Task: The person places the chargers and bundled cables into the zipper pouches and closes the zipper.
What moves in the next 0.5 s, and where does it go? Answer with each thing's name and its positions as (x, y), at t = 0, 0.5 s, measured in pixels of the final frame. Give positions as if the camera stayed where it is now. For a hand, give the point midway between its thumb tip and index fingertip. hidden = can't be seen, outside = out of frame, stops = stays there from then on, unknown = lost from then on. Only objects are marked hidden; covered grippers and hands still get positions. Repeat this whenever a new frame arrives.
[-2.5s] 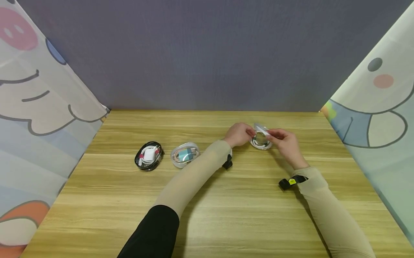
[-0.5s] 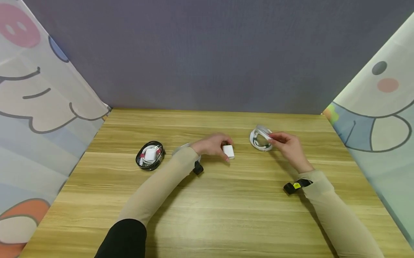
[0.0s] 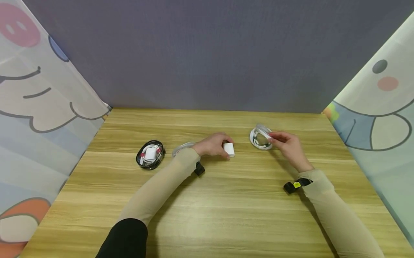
white charger block: (228, 149) (236, 144)
left hand: (232, 153) (239, 145)

